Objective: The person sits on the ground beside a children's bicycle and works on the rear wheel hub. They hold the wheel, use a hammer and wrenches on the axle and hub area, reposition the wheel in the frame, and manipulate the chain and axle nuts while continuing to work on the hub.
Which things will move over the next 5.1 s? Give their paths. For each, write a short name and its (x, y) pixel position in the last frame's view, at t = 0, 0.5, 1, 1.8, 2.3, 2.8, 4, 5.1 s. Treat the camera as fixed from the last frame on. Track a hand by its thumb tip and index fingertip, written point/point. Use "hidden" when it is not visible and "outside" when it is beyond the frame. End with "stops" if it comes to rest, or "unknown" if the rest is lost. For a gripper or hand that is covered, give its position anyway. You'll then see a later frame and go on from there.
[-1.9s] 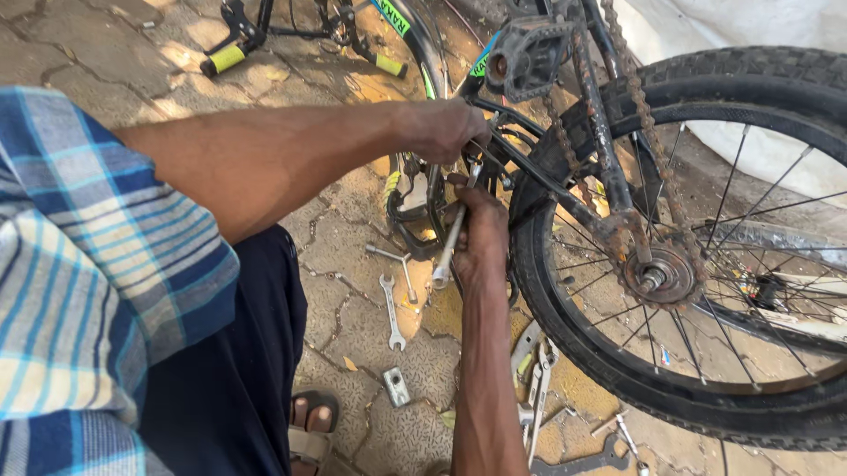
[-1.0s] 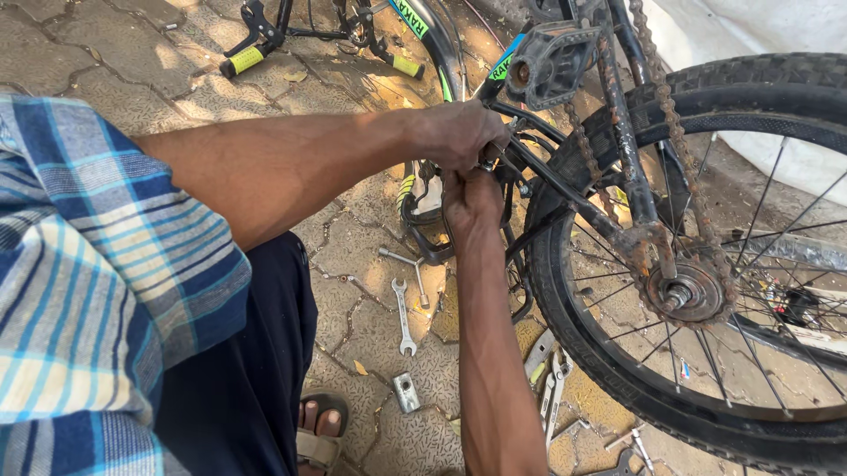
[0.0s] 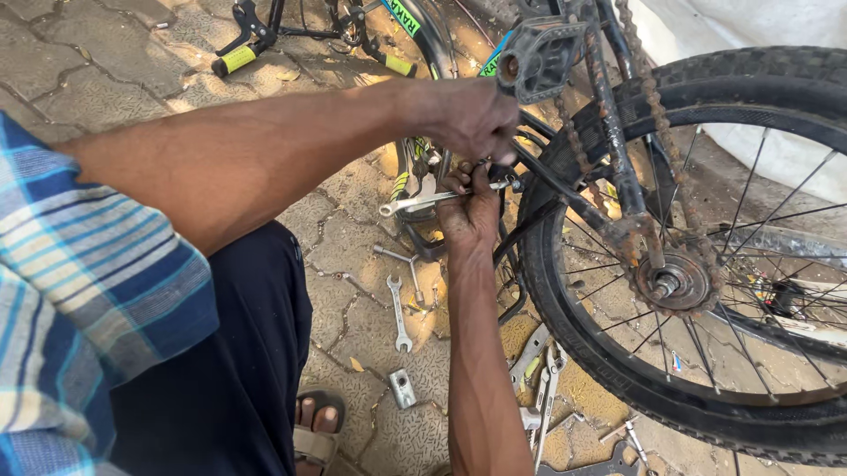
black rear bicycle wheel: (721, 255) (721, 255) (721, 255) (721, 255) (721, 255) (721, 255) (736, 240) (658, 256)
long silver ring spanner: (439, 197) (440, 196) (441, 192) (439, 197) (431, 235) (367, 295) stops
left hand: (502, 158)/(484, 154) (495, 130)/(482, 136) (459, 119)/(466, 117) (466, 177)/(471, 178) (513, 128)/(501, 128) (525, 211)/(541, 167) (583, 210)/(544, 147) (571, 277)/(564, 271)
right hand: (487, 162)/(479, 158) (493, 170)/(480, 166) (487, 161)/(481, 160) (494, 172)/(482, 163) (450, 195)/(440, 199) (380, 313)/(386, 259) outside (781, 359)/(762, 313)

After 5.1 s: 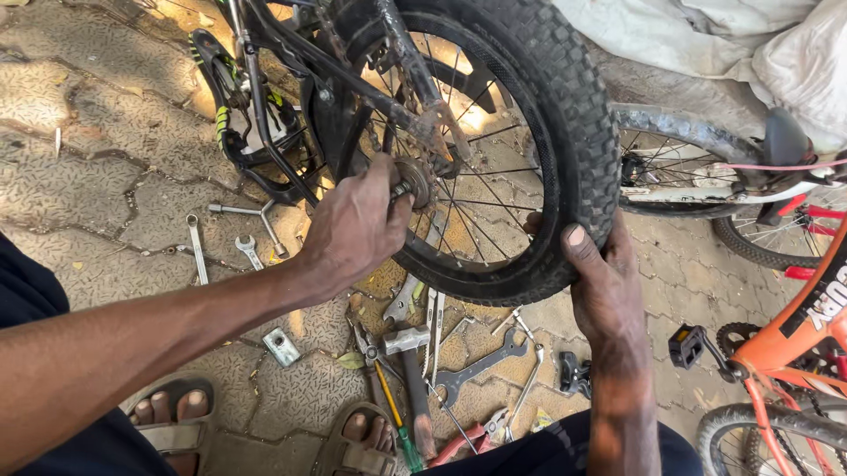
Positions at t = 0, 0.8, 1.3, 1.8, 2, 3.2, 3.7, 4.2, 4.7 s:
left hand: (398, 192)/(392, 188) (404, 198)/(391, 191) (409, 200)/(391, 202) (410, 189)/(397, 223) (411, 193)/(402, 206) (408, 186)/(416, 202) (410, 179)/(424, 203) (407, 183)/(413, 207) (385, 182)/(402, 212)
right hand: (569, 230)/(569, 189) (481, 168)/(469, 138) (479, 159)/(463, 150) (487, 166)/(468, 150) (478, 167)/(462, 148) (468, 158)/(452, 124) (467, 149)/(450, 123) (480, 153)/(460, 131) (509, 176)/(495, 167)

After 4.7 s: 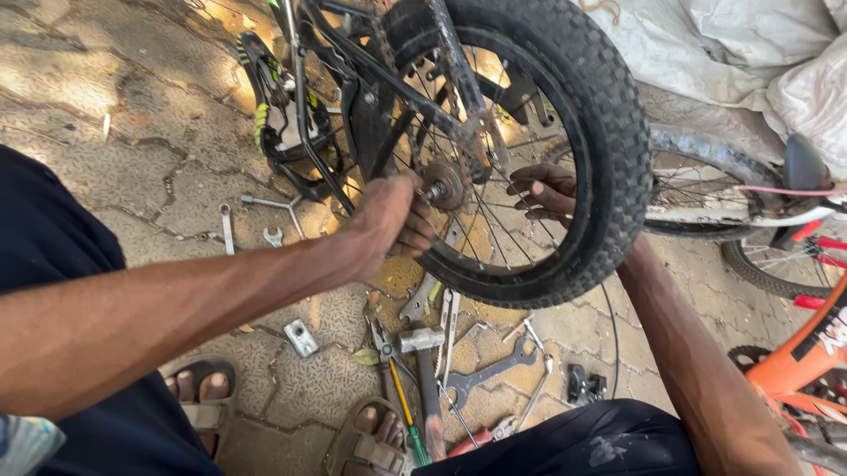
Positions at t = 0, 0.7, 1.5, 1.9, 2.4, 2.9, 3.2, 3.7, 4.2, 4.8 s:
black rear bicycle wheel: (496, 152) (502, 159) (502, 155) (500, 149) (514, 143) (506, 137) (495, 159) (507, 162) stops
silver locking pliers: (449, 325) (449, 325) (449, 325) (449, 325) (449, 325) (449, 325) (449, 325) (449, 325) (446, 324) (552, 347)
left hand: (414, 185)/(428, 215) (370, 171)/(393, 207) (434, 203)/(424, 182) (438, 195)/(427, 209) (451, 193)/(434, 208) (444, 205)/(429, 208) (411, 212)/(412, 192) (378, 260)/(374, 253) (331, 290)/(333, 282) (332, 284)/(330, 279)
right hand: (532, 186)/(516, 177) (545, 283)/(532, 264) (587, 286)/(607, 216) (565, 254)/(593, 220) (601, 222)/(625, 187) (583, 228)/(607, 189) (583, 265)/(594, 216) (641, 259)/(601, 230) (449, 345)/(457, 332) (529, 352)/(532, 349)

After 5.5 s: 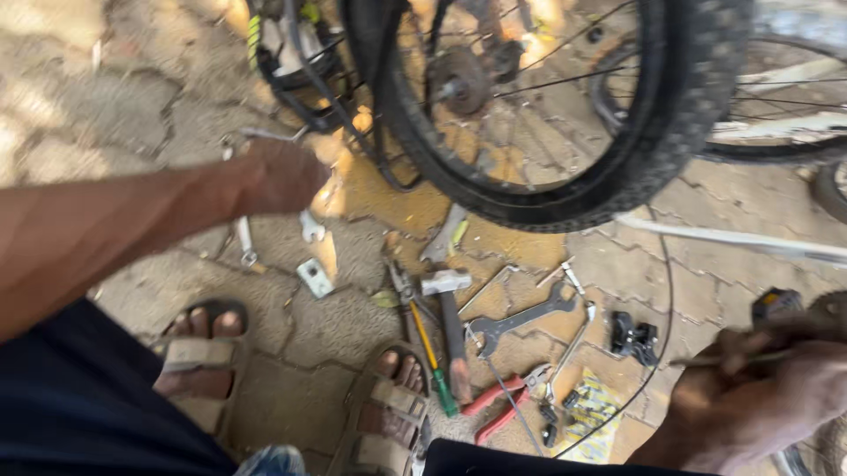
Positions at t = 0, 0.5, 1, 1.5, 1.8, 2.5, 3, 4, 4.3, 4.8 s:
silver open-ended wrench: (307, 222) (307, 222) (300, 217) (352, 246) (390, 268) (447, 186) (343, 35) (419, 101) (430, 98) (432, 104)
silver locking pliers: (728, 291) (664, 263) (615, 125) (625, 97) (590, 93) (551, 107) (542, 109) stops
left hand: (309, 191)/(310, 188) (295, 167)/(285, 174) (307, 180)/(320, 173) (310, 196)/(316, 197) (363, 219)/(369, 230) (429, 144)/(441, 153) outside (420, 104)/(436, 90) (422, 101)/(438, 88) (424, 117)/(434, 111)
right hand: (819, 347)/(781, 339) (689, 258)/(684, 245) (598, 170)/(588, 155) (674, 168)/(664, 146) (619, 157)/(602, 123) (550, 140)/(537, 147) (520, 163)/(539, 178) stops

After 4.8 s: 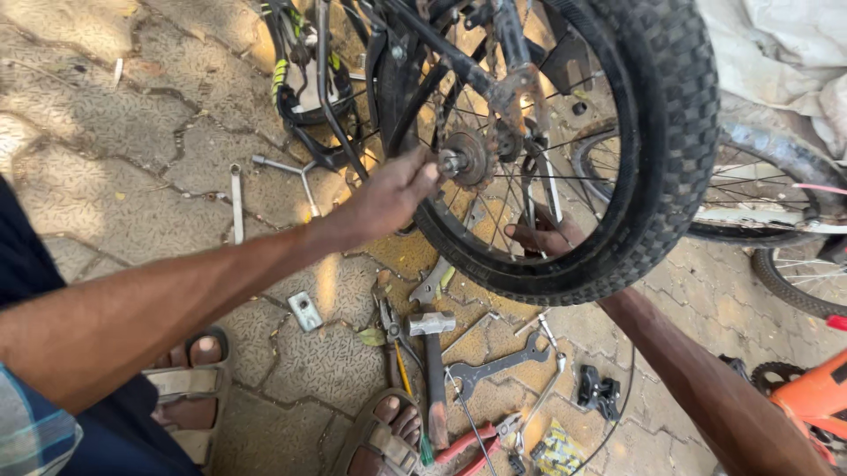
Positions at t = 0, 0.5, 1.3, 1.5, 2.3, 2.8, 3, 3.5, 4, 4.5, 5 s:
silver open-ended wrench: (439, 164) (446, 193) (432, 118) (418, 153) (471, 193) (447, 150) (438, 133) (425, 196) (417, 188) (408, 178) (404, 240)
silver locking pliers: (539, 185) (541, 182) (542, 186) (543, 180) (545, 176) (537, 182) (529, 183) (528, 170) (530, 172) (538, 171) (538, 175)
left hand: (434, 177)/(442, 172) (427, 265)/(443, 216) (417, 28)/(420, 45) (384, 115)/(386, 143) (519, 254)/(500, 239) (515, 207)/(494, 187) (440, 69)/(434, 81) (403, 214)/(427, 248) (463, 76)/(438, 72) (367, 185)/(382, 225) (495, 256)/(481, 281)
right hand: (508, 229)/(527, 239) (512, 228)/(526, 237) (510, 229)/(530, 239) (514, 228)/(530, 237) (527, 245)/(518, 224) (511, 226)/(516, 232) (507, 227)/(521, 241) (506, 219)/(514, 225) (518, 226)/(518, 207) (518, 224)/(527, 224) (516, 226)/(525, 238)

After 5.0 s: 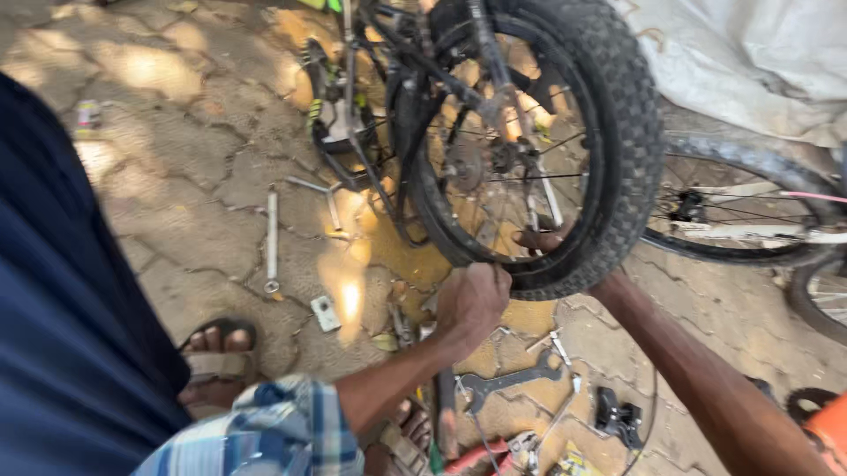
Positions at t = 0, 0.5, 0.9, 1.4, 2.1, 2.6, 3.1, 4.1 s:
black rear bicycle wheel: (521, 145) (521, 145) (521, 145) (521, 145) (518, 151) (525, 145) (527, 138) (584, 107)
silver open-ended wrench: (418, 253) (414, 309) stops
silver locking pliers: (540, 193) (537, 189) (536, 190) (533, 188) (524, 322) (507, 303) stops
left hand: (499, 262)/(488, 288) (470, 169)/(455, 151) (455, 175)/(443, 163) (458, 168)/(451, 166) (461, 170)/(446, 174) (468, 178)/(459, 186) (473, 177)/(457, 190) (522, 154)/(488, 175)
right hand: (521, 239)/(531, 251) (517, 232)/(525, 235) (516, 233)/(527, 248) (515, 229)/(523, 244) (506, 290)/(502, 297) (633, 246)/(630, 196) (592, 211)/(619, 199) (684, 136)/(720, 102)

